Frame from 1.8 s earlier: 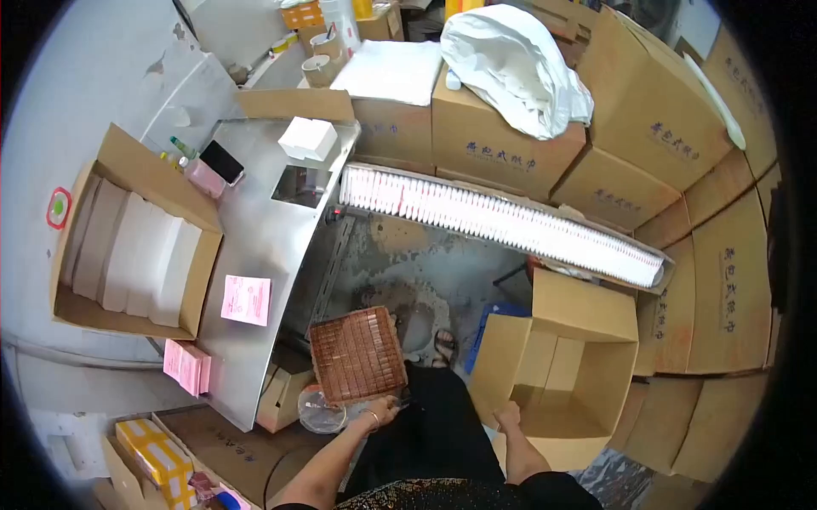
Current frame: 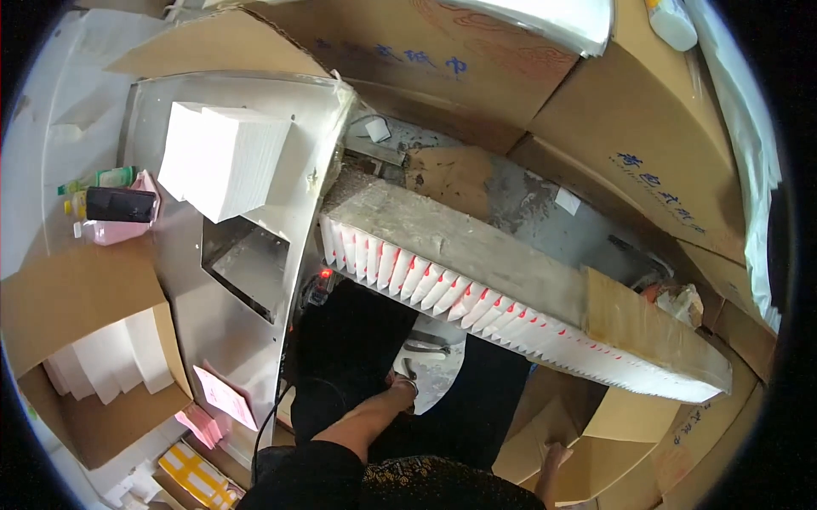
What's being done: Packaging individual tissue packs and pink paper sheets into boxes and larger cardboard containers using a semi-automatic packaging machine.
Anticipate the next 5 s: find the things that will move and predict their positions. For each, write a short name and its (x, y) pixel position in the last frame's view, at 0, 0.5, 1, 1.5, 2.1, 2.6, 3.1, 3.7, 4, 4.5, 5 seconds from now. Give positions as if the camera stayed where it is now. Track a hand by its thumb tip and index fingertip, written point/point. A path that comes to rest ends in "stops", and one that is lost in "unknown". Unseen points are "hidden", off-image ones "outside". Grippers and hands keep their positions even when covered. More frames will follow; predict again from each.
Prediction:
large open cardboard carton: (581, 440) (577, 434) (583, 430) (579, 434) (585, 422) stops
row of pink-and-white tissue packs: (523, 326) (523, 326) (523, 326) (523, 326) (523, 326) (523, 326) (523, 326) (523, 326) (600, 320) (597, 332) (610, 375)
left hand: (390, 404)/(394, 393) (430, 370)/(437, 361) (420, 352)/(415, 348) (414, 323)/(418, 320) outside (583, 366)/(603, 348) (596, 368)/(606, 321) (567, 335)/(588, 310) (552, 332)/(546, 298) (545, 305)/(518, 252) (552, 360)/(545, 303)
right hand: (556, 439)/(564, 439) (547, 431)/(554, 432) (543, 406)/(551, 415) (524, 387)/(531, 389) (633, 332)/(659, 340) (624, 328)/(652, 331) (632, 329)/(661, 338) (636, 324)/(661, 334) (639, 324)/(663, 334) (631, 329)/(667, 316) (613, 378)/(660, 360)

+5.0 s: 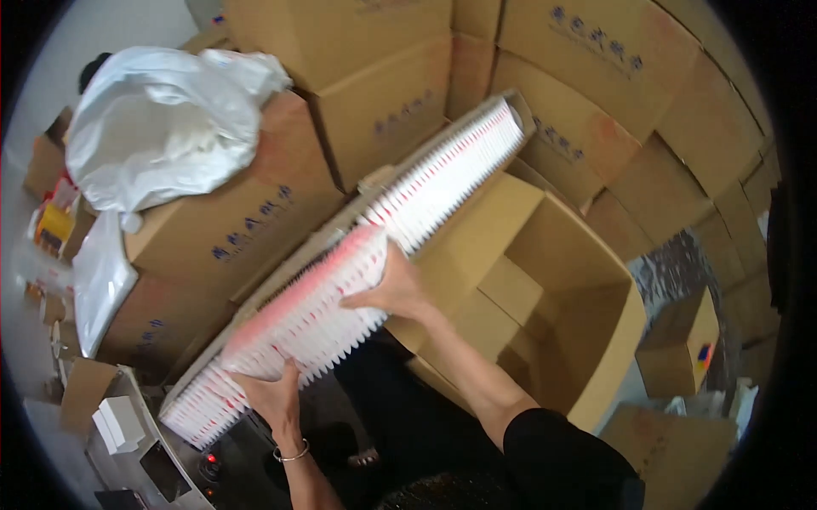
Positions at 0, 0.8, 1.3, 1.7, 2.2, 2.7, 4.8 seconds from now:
row of pink-and-white tissue packs: (310, 307) (461, 380) (477, 375) stops
row of pink-and-white tissue packs: (434, 185) (434, 185) (434, 185) (432, 186) (429, 186) (428, 190) (495, 260)
left hand: (295, 355)/(247, 346) (420, 379)/(407, 361) (491, 294)/(485, 274) (403, 230)/(349, 234) (393, 246)/(346, 237) (391, 247)/(344, 239) (468, 293)/(436, 234)
right hand: (351, 296)/(384, 230) (471, 394)/(469, 396) (521, 293)/(518, 290) (455, 245)/(452, 238) (417, 212)/(427, 199) (415, 195)/(425, 192) (535, 268)/(544, 242)

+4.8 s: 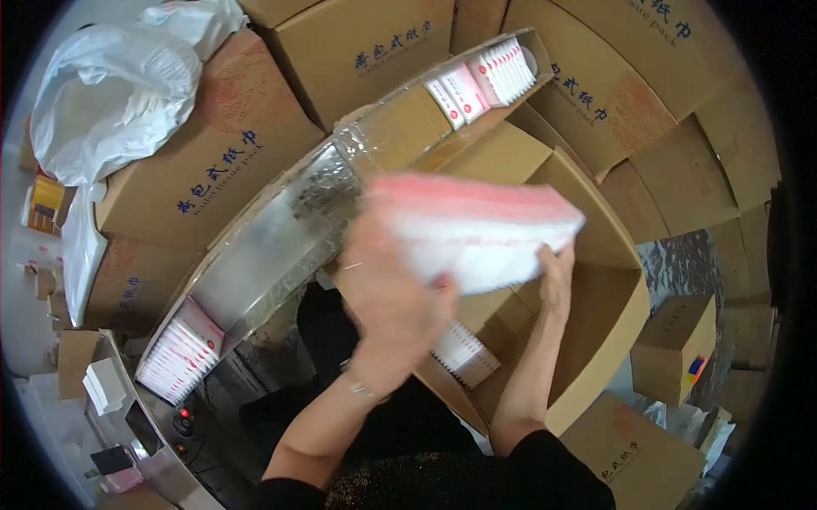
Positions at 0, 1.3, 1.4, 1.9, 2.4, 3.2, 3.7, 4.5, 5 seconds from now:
row of pink-and-white tissue packs: (470, 233) (478, 267) (382, 380) stops
row of pink-and-white tissue packs: (485, 82) (485, 82) (485, 82) (481, 94) (453, 101) (397, 144) (385, 151) (267, 267) (265, 263)
roll of clear tape: (529, 60) (529, 60) (529, 60) (515, 68) (504, 76) (443, 110) (434, 116) (318, 213) (313, 218)
left hand: (426, 274)/(377, 206) (502, 345)/(523, 319) (481, 351)/(503, 328) (451, 175)/(442, 158) (457, 139)/(414, 118) (406, 165)/(378, 161) (398, 174)/(362, 163) (262, 286)/(241, 284) (266, 290)/(237, 286)
right hand: (524, 245)/(541, 211) (428, 314)/(426, 311) (449, 291)/(448, 287) (517, 74)/(533, 67) (472, 75)/(494, 86) (422, 109)/(441, 112) (414, 114)/(434, 124) (292, 209)/(327, 189) (286, 217)/(316, 217)

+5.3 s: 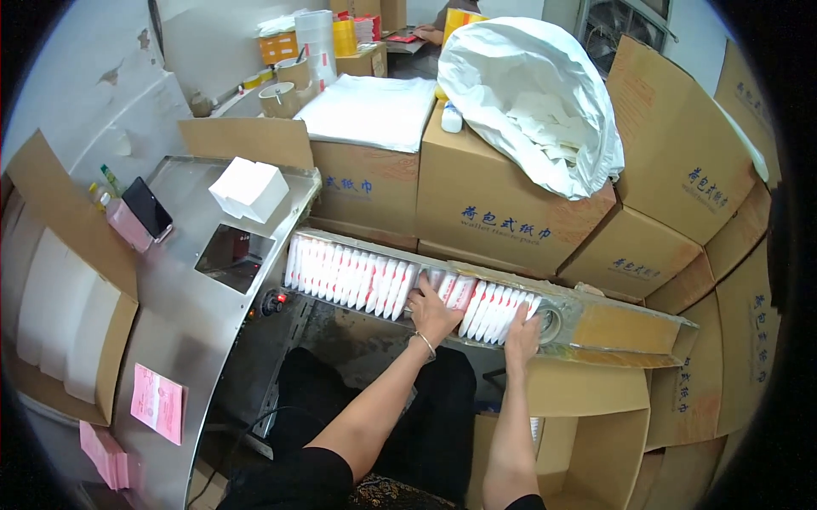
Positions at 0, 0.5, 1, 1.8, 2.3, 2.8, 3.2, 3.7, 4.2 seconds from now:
row of pink-and-white tissue packs: (485, 307) (442, 299) (419, 295) (402, 289) (396, 285) (394, 288) (396, 288) (435, 298) (450, 303)
roll of clear tape: (545, 323) (512, 313) (544, 323) stops
left hand: (457, 306)/(426, 276) (422, 327)/(412, 292) (425, 318)/(407, 283) (426, 320)/(412, 293) (413, 312)/(408, 298) (369, 288)/(342, 269) (344, 289)/(338, 275) (393, 297)/(355, 259) (398, 304)/(367, 268)
right hand: (523, 304)/(527, 317) (494, 304)/(505, 310) (458, 314)/(504, 298) (457, 306)/(504, 292) (461, 307)/(506, 293) (463, 306)/(508, 292) (464, 306)/(507, 294) (489, 305)/(536, 301) (473, 315)/(530, 306)

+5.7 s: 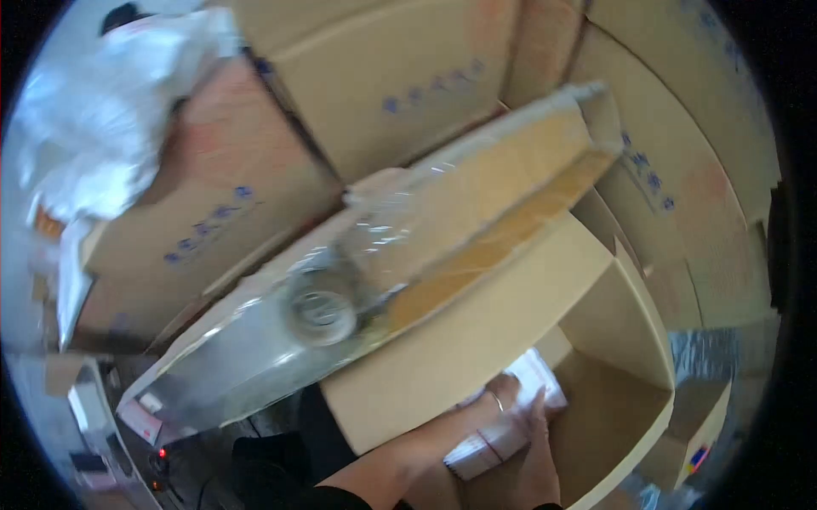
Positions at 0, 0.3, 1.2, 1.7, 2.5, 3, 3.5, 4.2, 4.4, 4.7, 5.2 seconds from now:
row of pink-and-white tissue packs: (531, 385) (498, 427) hidden hidden hidden hidden hidden hidden hidden hidden hidden
roll of clear tape: (320, 310) (320, 310) (150, 422) stops
folded white tissues: hidden hidden hidden hidden hidden hidden hidden (83, 405) (83, 405) (85, 397) outside
left hand: (510, 404)/(514, 385) (464, 454)/(483, 434) unknown
right hand: (549, 400)/(555, 396) (544, 315)/(559, 299) (160, 416)/(157, 400) unknown

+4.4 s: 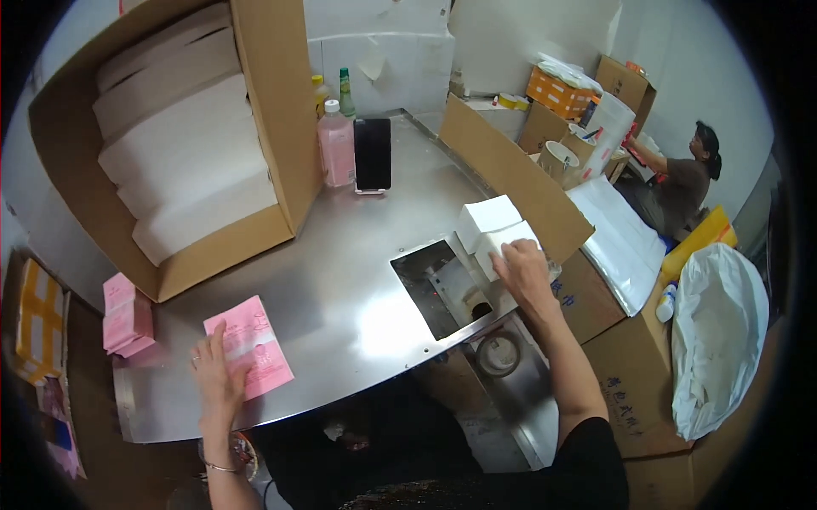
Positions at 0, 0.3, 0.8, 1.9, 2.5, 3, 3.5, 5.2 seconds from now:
pink printed wrapper sheet: (248, 347) (239, 345) (365, 320) (378, 324) (441, 277) (441, 277) hidden hidden
folded white tissues: (509, 244) (507, 241) (373, 358) (377, 359) hidden hidden hidden hidden
pink printed wrapper sheet: hidden hidden (241, 346) (241, 346) (241, 346) (342, 329) (368, 331) (446, 281)
folded white tissues: hidden hidden (502, 245) (502, 245) (502, 245) (507, 247) (370, 334) hidden
left hand: (246, 361)/(233, 332) (243, 361)/(241, 359) (375, 362)/(367, 336) (375, 359)/(368, 320) (261, 366)/(260, 356) (347, 343)/(350, 332) (373, 364)/(355, 321) (247, 380)/(243, 363)
right hand: (497, 255)/(503, 250) (496, 255)/(499, 254) (401, 362)/(387, 343) (392, 371)/(377, 355) (471, 273)/(475, 276) (501, 260)/(504, 260) (375, 356)/(364, 336) (497, 267)/(503, 271)

